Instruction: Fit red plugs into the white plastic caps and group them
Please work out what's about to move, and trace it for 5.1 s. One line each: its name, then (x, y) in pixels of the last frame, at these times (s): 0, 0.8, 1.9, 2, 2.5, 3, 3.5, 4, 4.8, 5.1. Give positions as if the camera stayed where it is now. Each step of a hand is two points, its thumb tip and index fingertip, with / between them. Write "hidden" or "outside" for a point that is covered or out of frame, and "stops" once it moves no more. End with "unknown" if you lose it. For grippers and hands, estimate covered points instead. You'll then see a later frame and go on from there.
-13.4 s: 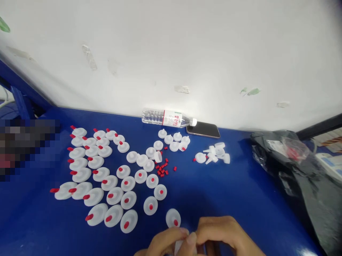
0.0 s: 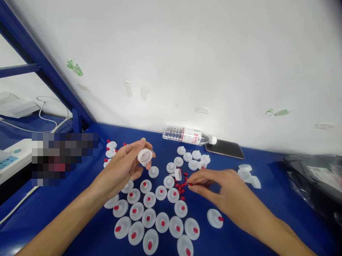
white plastic cap: (145, 156) (167, 176) (160, 168) (153, 161) (140, 170) (138, 173) hidden hidden hidden hidden
white plastic cap: (153, 171) (153, 171) (153, 171) (153, 171) (153, 171) (153, 171) (155, 173) (158, 173) (169, 181) (174, 188)
small red plug: (190, 185) (189, 178) (156, 156) (154, 154) (142, 166) hidden hidden hidden hidden hidden
small red plug: hidden hidden hidden hidden hidden hidden (182, 190) (186, 184) (183, 183) (182, 183)
left hand: (150, 140)/(153, 152) (172, 180)/(175, 166) (167, 174)/(167, 156) (160, 166)/(159, 151) (143, 175)/(146, 168) (134, 177)/(149, 168) (155, 169)/(158, 174) (160, 159)/(150, 170) (170, 188)/(179, 170) (178, 197)/(184, 175)
right hand: (191, 185)/(188, 189) (191, 174)/(186, 180) (198, 162)/(191, 164) (202, 159)/(196, 162) (203, 164)/(197, 167) (198, 170)/(192, 175) (189, 191)/(182, 192) (191, 184)/(188, 191) (183, 183)/(175, 185) (182, 182)/(179, 183)

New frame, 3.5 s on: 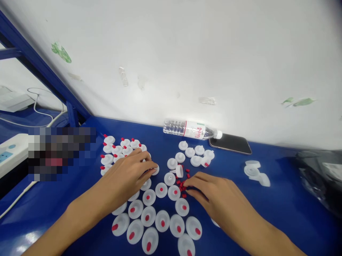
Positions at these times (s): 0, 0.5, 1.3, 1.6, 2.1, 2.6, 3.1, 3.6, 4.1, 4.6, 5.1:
white plastic cap: (155, 170) (156, 173) (169, 181) (174, 190) (157, 162) (155, 168) (155, 170) (156, 171) (157, 172) hidden hidden
white plastic cap: (180, 171) (180, 171) (180, 171) (180, 171) (180, 171) (183, 176) (190, 171) (180, 194) (171, 168) (169, 171) (177, 185)
small red plug: (183, 188) (188, 182) (185, 184) (184, 185) (160, 157) (155, 164) hidden hidden hidden hidden hidden
left hand: (155, 166)/(158, 171) (159, 157)/(148, 169) (170, 188)/(180, 169) (179, 199)/(185, 176) (162, 167)/(164, 156) (156, 172)/(164, 162) (156, 164)/(160, 166) (176, 197)/(184, 174) (168, 175)/(175, 156) (168, 178)/(174, 160) (174, 190)/(182, 174)
right hand: (191, 189)/(183, 189) (193, 182)/(190, 189) (184, 184)/(175, 186) (184, 183)/(180, 184) (192, 172)/(184, 165) (188, 177)/(181, 175) (190, 172)/(186, 167) (177, 184)/(178, 170) (192, 186)/(189, 189) (195, 179)/(193, 185) (187, 180)/(184, 181)

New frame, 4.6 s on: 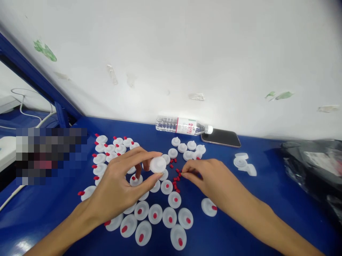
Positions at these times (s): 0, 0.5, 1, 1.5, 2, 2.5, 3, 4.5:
white plastic cap: (158, 165) (165, 178) (178, 171) (201, 173) stops
white plastic cap: (164, 175) (164, 175) (164, 175) (164, 175) (162, 174) (158, 174) (154, 164) (164, 169)
small red plug: (181, 174) (176, 171) (187, 168) (205, 171) (205, 171) (204, 171) (204, 171) hidden
small red plug: hidden hidden hidden hidden (183, 172) (182, 170) (180, 169) (167, 166)
left hand: (158, 172)/(163, 155) (164, 183)/(172, 167) (164, 184)/(170, 159) (159, 174)/(168, 172) (160, 171)/(164, 173) (159, 166)/(162, 167) (156, 166)/(169, 150) (166, 178)/(169, 150)
right hand: (187, 173)/(184, 179) (175, 173)/(172, 173) (187, 171)/(184, 173) (208, 174)/(202, 173) (189, 172)/(186, 177) (187, 171)/(183, 173) (185, 170)/(182, 172) (181, 165)/(178, 162)

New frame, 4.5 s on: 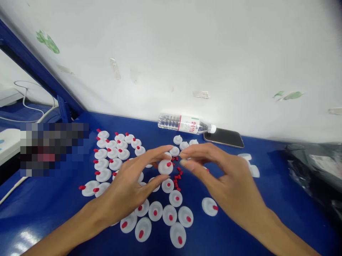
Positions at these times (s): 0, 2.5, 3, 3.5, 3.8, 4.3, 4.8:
white plastic cap: (166, 167) (144, 157) (144, 157) hidden hidden hidden hidden
white plastic cap: (174, 151) (174, 151) (174, 151) (170, 150) (164, 148) (163, 149) (165, 151)
small red plug: (169, 164) (144, 155) (144, 155) hidden hidden hidden hidden
small red plug: hidden hidden hidden hidden hidden (182, 173) (179, 139)
right hand: (184, 163)/(181, 160) (159, 172)/(153, 174) (158, 167)/(152, 157) (171, 142)/(167, 143) (184, 158)/(181, 155) (190, 173)/(190, 180) (181, 140)/(178, 137)

